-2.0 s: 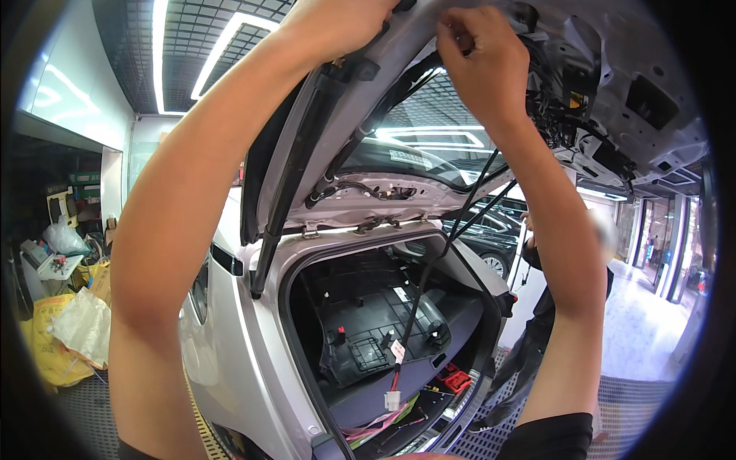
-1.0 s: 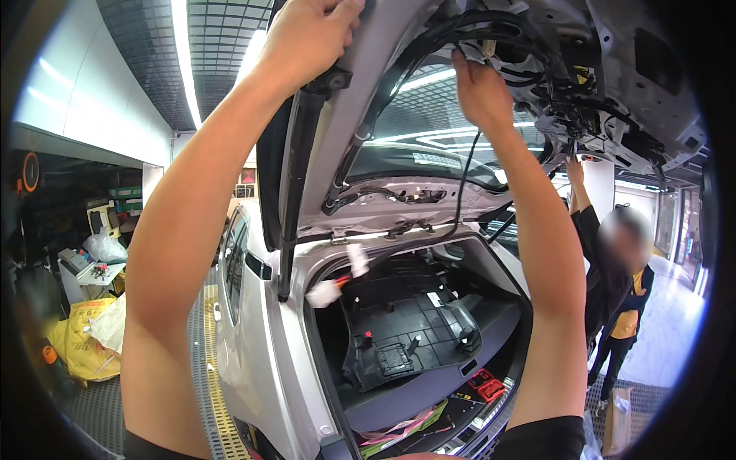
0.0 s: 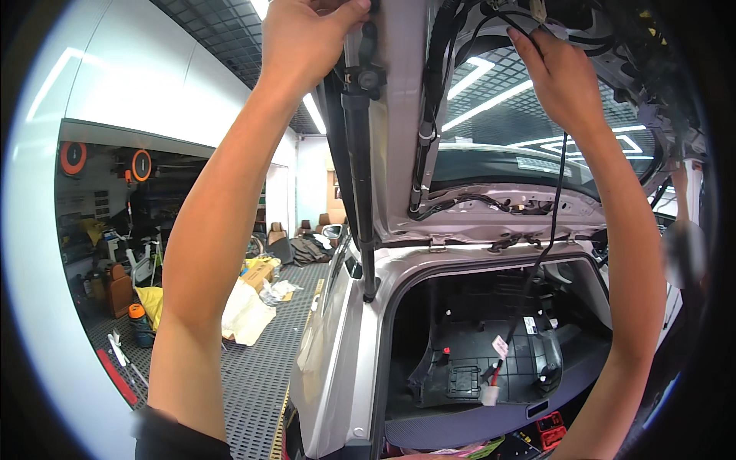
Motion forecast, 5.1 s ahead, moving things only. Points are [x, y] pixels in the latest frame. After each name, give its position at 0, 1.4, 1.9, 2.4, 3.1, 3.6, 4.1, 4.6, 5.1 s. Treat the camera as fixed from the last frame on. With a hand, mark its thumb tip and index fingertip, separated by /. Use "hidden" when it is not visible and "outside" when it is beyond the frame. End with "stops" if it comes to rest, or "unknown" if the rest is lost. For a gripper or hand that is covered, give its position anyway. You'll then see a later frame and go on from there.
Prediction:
black cable with white connector: [561, 178] [496, 245] [503, 255] [498, 230] [495, 237] [483, 226] [502, 242] [494, 228] [516, 232]
left hand: [365, 1]/outside [368, 2]/outside [367, 4]/outside [362, 12]/outside [357, 8]/outside [367, 9]/[368, 1] [380, 8]/[381, 6] outside/[366, 6] [366, 7]/[370, 6]
right hand: [513, 45]/[533, 51] outside outside outside outside outside outside outside outside

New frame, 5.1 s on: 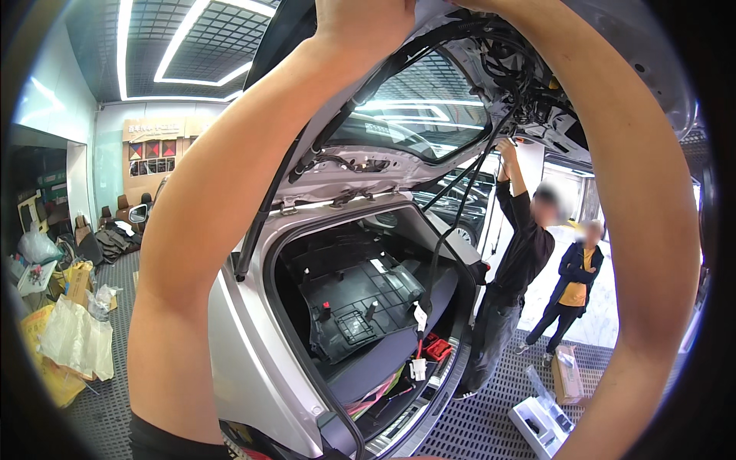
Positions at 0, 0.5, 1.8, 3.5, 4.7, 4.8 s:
black cable with white connector: [469, 186] [455, 189] [454, 188] [470, 296] [451, 162] [451, 157]
left hand: outside outside outside [477, 9]/outside outside outside

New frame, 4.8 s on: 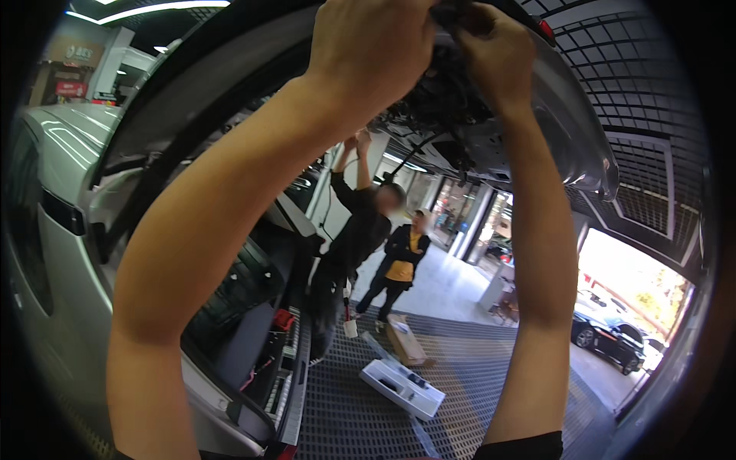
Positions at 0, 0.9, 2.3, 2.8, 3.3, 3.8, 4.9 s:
left hand: [441, 22]/[444, 9] [444, 16]/outside outside [436, 1]/outside [438, 3]/outside [442, 3]/outside [439, 6]/outside
right hand: [455, 22]/[463, 13] [448, 38]/[434, 49] [454, 14]/[442, 23] [437, 23]/[445, 45] [444, 22]/[428, 37] [448, 22]/[435, 32] [451, 22]/[428, 31]

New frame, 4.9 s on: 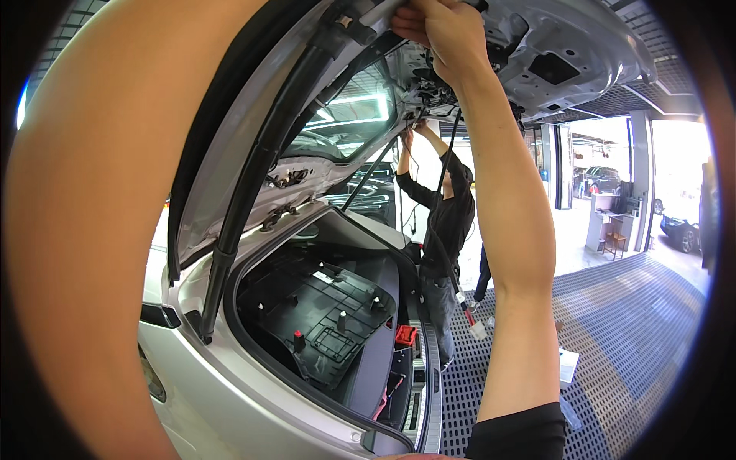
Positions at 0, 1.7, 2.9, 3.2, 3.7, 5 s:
black cable with white connector: [450, 149] [459, 135] [444, 133] [457, 124] [455, 135] [439, 150]
right hand: outside/[400, 5] outside outside outside outside outside

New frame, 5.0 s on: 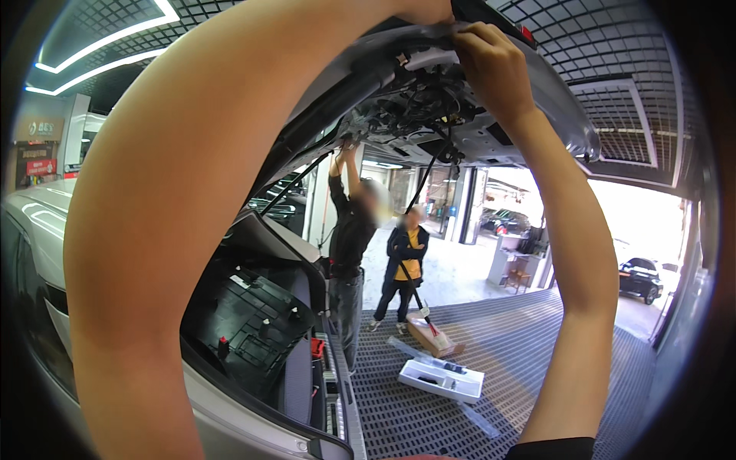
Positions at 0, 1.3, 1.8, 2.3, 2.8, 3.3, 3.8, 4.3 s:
black cable with white connector: [421, 186] [415, 210] [416, 208] [418, 205] [420, 202] [420, 203] [413, 194] [429, 175]
left hand: [445, 21]/[424, 0] [465, 47]/[458, 46] unknown
right hand: [462, 44]/[455, 39] [467, 56]/[468, 53] unknown

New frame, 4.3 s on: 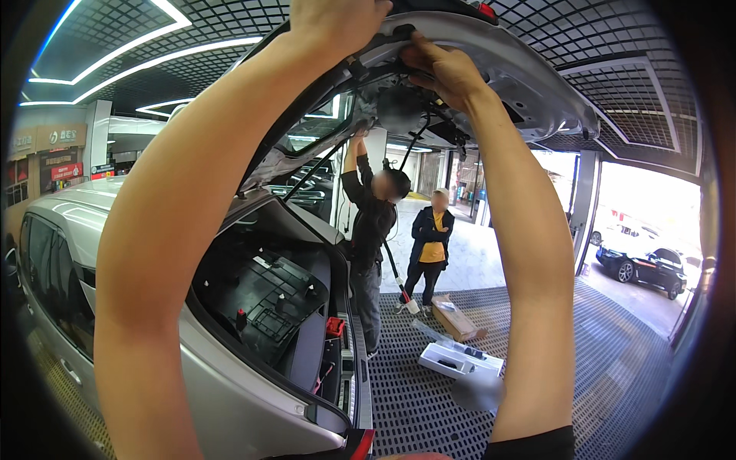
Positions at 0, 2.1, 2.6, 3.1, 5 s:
black cable with white connector: [406, 155] [405, 163] [409, 156] [414, 149] [399, 176]
right hand: [417, 33]/[408, 48] [421, 26]/[415, 25] unknown

